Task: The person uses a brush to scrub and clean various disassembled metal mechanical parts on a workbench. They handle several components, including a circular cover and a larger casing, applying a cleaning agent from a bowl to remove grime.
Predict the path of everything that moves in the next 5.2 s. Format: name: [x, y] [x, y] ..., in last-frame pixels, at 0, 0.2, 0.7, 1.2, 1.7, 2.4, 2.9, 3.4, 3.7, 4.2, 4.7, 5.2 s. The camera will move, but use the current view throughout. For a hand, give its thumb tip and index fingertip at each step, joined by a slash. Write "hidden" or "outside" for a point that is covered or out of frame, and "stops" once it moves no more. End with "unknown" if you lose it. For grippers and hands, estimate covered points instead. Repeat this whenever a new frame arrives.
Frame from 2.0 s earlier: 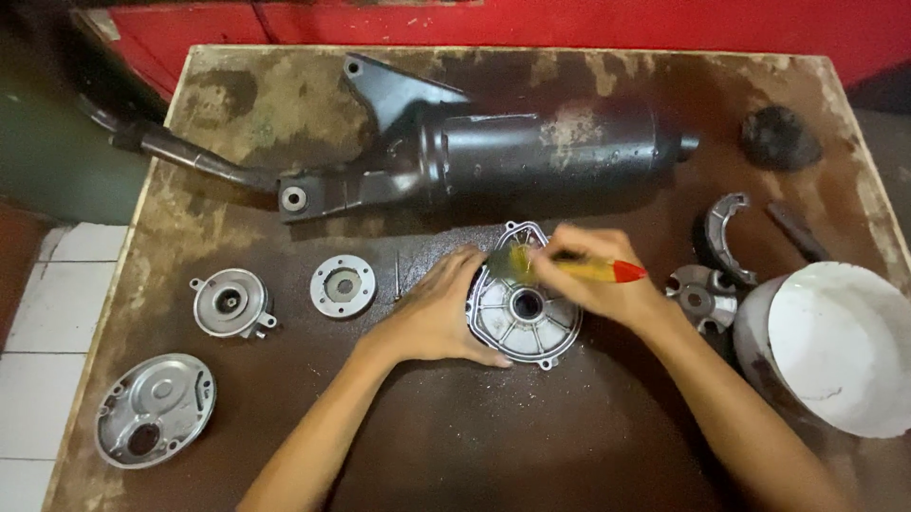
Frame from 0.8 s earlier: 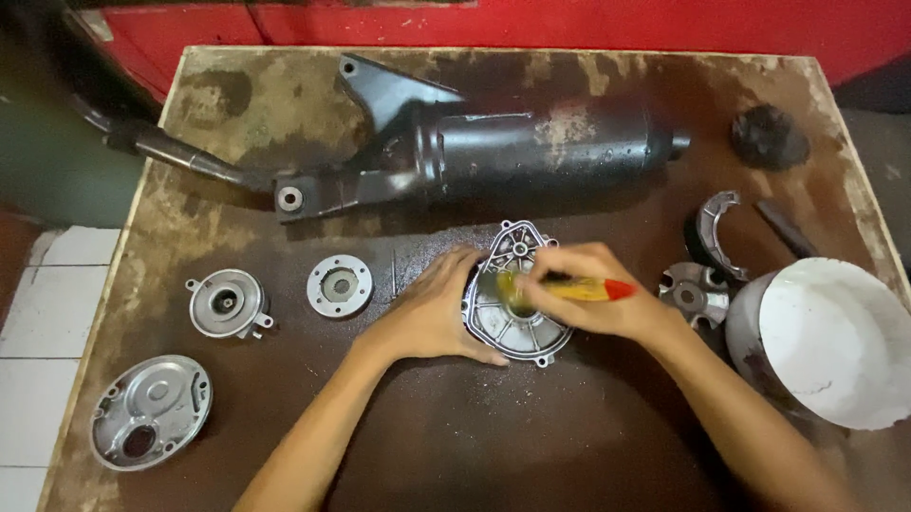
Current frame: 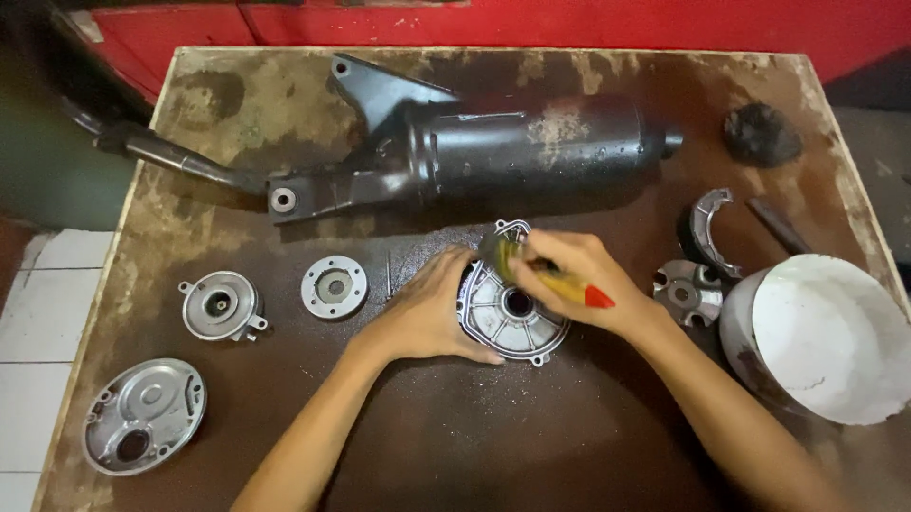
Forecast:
yellow paintbrush with red tip: [547, 274] [555, 257] [570, 279] [610, 286] [618, 301] [625, 293] [593, 288] [565, 295] [568, 284] [564, 293] [560, 294] [555, 293]
right hand: [511, 268]/[532, 270] [520, 248]/[536, 252] [537, 268]/[548, 271] [575, 281]/[582, 279] [581, 293]/[593, 291] [589, 275]/[605, 280] [558, 277]/[571, 283] [529, 293]/[541, 298] [533, 275]/[542, 278] [525, 289]/[539, 294] [523, 291]/[532, 294] [518, 291]/[530, 293]

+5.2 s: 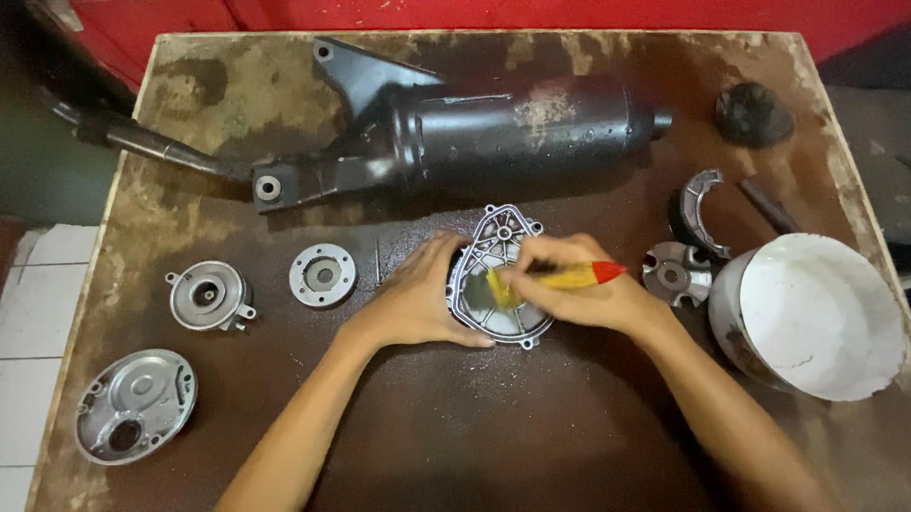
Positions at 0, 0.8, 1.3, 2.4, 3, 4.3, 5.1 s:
yellow paintbrush with red tip: [545, 282] [536, 281] [534, 293] [538, 283] [547, 255] [534, 294] [535, 296]
right hand: [509, 280]/[520, 282] [501, 281]/[511, 281] [497, 296]/[514, 298] [504, 282]/[518, 284] [513, 241]/[528, 237] [497, 297]/[509, 293] [500, 302]/[514, 297]

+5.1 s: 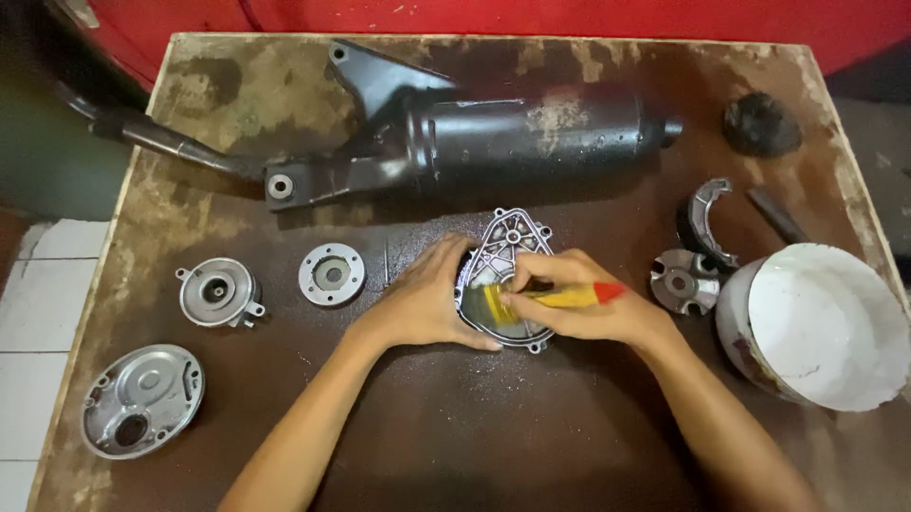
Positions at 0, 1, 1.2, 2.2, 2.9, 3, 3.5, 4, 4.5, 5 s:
yellow paintbrush with red tip: [544, 299] [552, 293] [547, 288] [869, 318] [609, 307] [606, 296] [616, 312] [622, 297] [617, 293] [615, 306]
right hand: [509, 304]/[522, 300] [511, 289]/[528, 283] [510, 281]/[526, 276] [818, 308]/[836, 316] [565, 309]/[578, 305] [564, 295]/[577, 299] [574, 318]/[590, 318] [580, 297]/[592, 297] [575, 296]/[593, 295] [568, 312]/[588, 313]

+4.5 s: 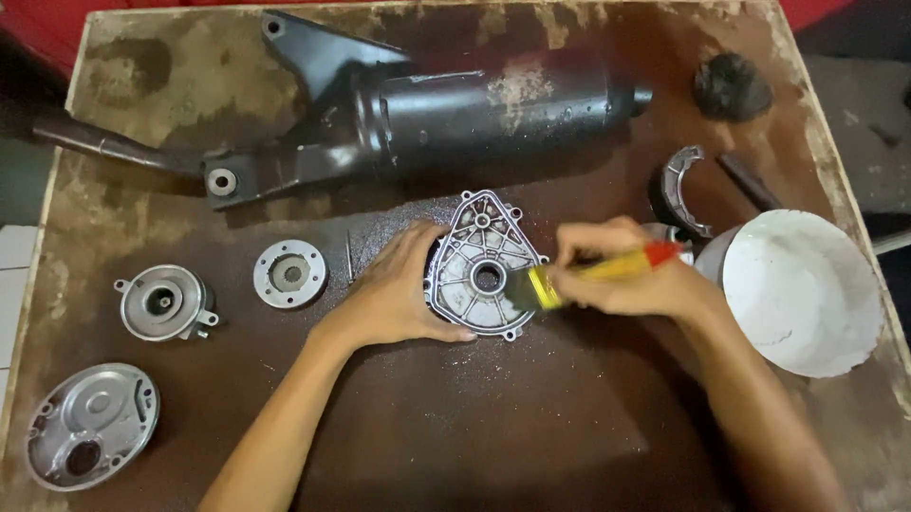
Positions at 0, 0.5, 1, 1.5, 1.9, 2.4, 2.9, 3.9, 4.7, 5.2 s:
yellow paintbrush with red tip: [594, 273] [592, 287] [579, 281] [541, 271] [549, 274] [591, 243] [603, 235] [601, 227] [596, 237] [587, 233]
right hand: [552, 279]/[570, 276] [545, 295]/[565, 295] [538, 280]/[550, 279] [500, 275]/[510, 269] [510, 271]/[524, 269] [554, 227]/[577, 234] [568, 215]/[588, 222] [567, 210]/[587, 217] [572, 222]/[590, 227] [556, 214]/[580, 225]

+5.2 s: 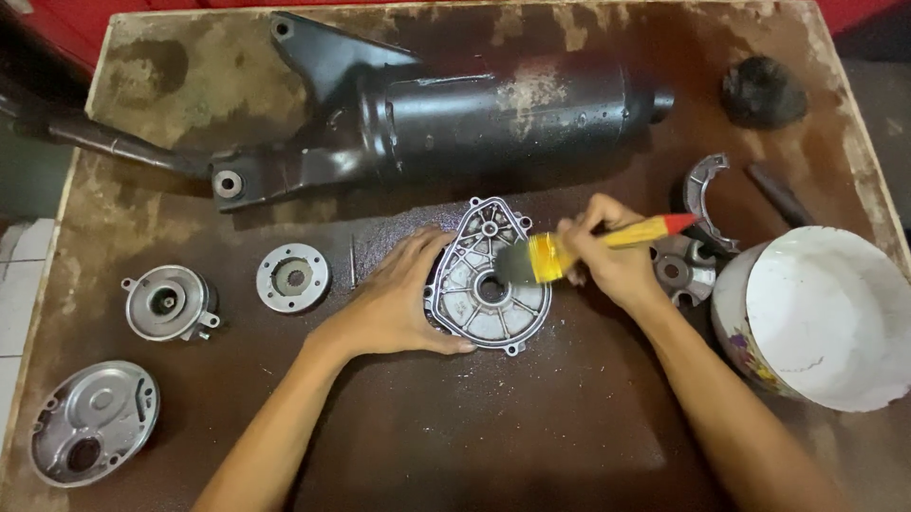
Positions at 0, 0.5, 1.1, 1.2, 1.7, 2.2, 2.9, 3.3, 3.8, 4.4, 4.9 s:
yellow paintbrush with red tip: [596, 245] [566, 262] [565, 249] [558, 254] [572, 249] [338, 334] [506, 331] [795, 249] [791, 304] [613, 255] [572, 263]
ribbed silver gear casing: [490, 280] [490, 280] [489, 280] [490, 280] [476, 275] [281, 387] [259, 396] stops
small notched round metal plate: [680, 272] [680, 272] [680, 272] [680, 272] [680, 272] [680, 272] [680, 272] [633, 235] [626, 253] [508, 215] [481, 211]
left hand: [462, 360]/[441, 234] [466, 357]/[446, 230] [468, 369]/[453, 229] [466, 370]/[459, 231] [444, 357]/[445, 257] [281, 480]/[246, 376] [392, 406]/[382, 345] [647, 271]/[633, 201] [651, 270]/[623, 228] [479, 187]/[537, 191] [450, 188]/[509, 183]
right hand: [565, 224]/[589, 236] [533, 251]/[553, 260] [532, 228]/[552, 237] [528, 235]/[548, 247] [530, 224]/[546, 236] [297, 327]/[319, 328] [448, 311]/[444, 295] [715, 231]/[734, 224] [751, 297]/[745, 269] [567, 225]/[574, 214] [530, 234]/[536, 229]

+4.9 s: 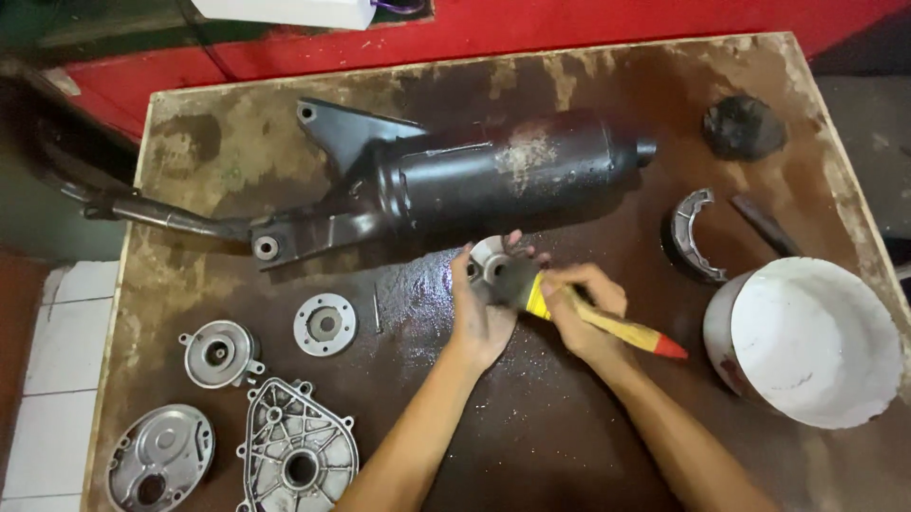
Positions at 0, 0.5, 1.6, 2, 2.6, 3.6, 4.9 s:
yellow paintbrush with red tip: [588, 314] [605, 301] [604, 321] [607, 315] [598, 343] [601, 336] [615, 315]
small notched round metal plate: [497, 269] [507, 268] [502, 278] [509, 288] [514, 296] stops
left hand: [466, 245]/[522, 238] [473, 241]/[528, 234] [465, 247]/[510, 229] [479, 257]/[538, 250] [483, 265]/[535, 250] [477, 263]/[533, 261] [475, 263]/[534, 250]
right hand: [545, 286]/[551, 281] [558, 280]/[556, 277] [564, 292]/[562, 289] [572, 291]/[568, 290] [561, 307]/[558, 305] [559, 308]/[555, 304] [570, 295]/[572, 291]

